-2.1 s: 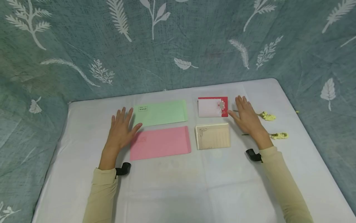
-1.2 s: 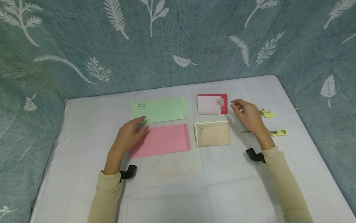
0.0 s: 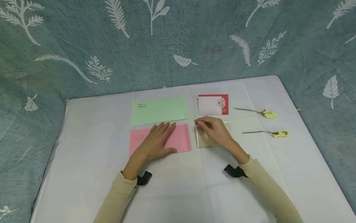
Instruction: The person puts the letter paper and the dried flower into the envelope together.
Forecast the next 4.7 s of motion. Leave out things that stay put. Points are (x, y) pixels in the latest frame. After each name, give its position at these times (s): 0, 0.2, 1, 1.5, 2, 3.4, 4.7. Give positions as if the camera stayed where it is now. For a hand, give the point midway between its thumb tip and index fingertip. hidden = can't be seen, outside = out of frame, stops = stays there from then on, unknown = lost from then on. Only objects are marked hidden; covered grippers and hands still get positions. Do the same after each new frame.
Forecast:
right hand: (189, 123) (184, 127) (182, 130) (181, 128) (180, 129) (213, 117) (215, 127)

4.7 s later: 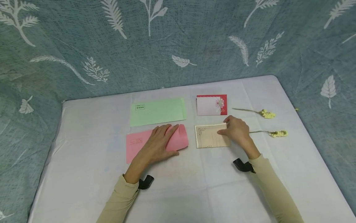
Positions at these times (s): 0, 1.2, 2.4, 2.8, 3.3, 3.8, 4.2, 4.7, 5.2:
beige letter paper: (212, 136) (210, 136) (206, 125) (201, 129) (199, 133) (199, 135) (196, 135) (192, 136) (190, 136)
right hand: (214, 127) (214, 124) (212, 118) (207, 122) (205, 124) (204, 124) (200, 126) (196, 128) (194, 129)

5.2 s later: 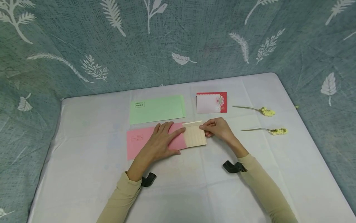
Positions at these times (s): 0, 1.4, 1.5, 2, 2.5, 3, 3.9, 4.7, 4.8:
right hand: (194, 128) (184, 131) (183, 132) (181, 133) (178, 133) (178, 133) (204, 121) (248, 116) (252, 116)

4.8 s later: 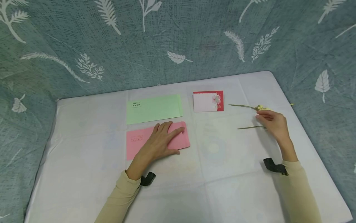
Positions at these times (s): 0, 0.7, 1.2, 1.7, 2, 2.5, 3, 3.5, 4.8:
yellow dried flower: (261, 127) (261, 127) (264, 126) (258, 121) (243, 120) (223, 123) (209, 124) (192, 127) (195, 130)
right hand: (248, 114) (256, 127) (255, 127) (249, 122) (235, 122) (215, 126) (201, 126) (186, 129) (198, 126)

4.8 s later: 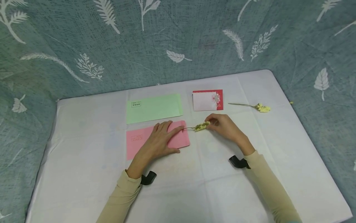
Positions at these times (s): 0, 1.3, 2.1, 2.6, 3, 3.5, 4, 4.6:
yellow dried flower: (195, 128) (186, 128) hidden hidden hidden hidden hidden hidden
left hand: (175, 138) (175, 138) (175, 137) (176, 138) (176, 138) (175, 138) (173, 137) (165, 125)
right hand: (198, 125) (179, 128) (175, 129) (175, 129) (175, 130) (177, 129) (182, 125) (184, 113)

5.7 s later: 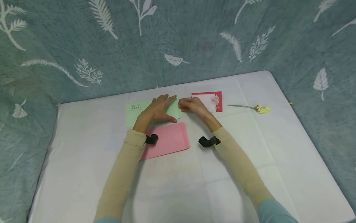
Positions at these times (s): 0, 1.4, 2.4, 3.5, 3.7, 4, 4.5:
right hand: (173, 102) (173, 104) (207, 93) (205, 105) (204, 101) (205, 98) (206, 95)

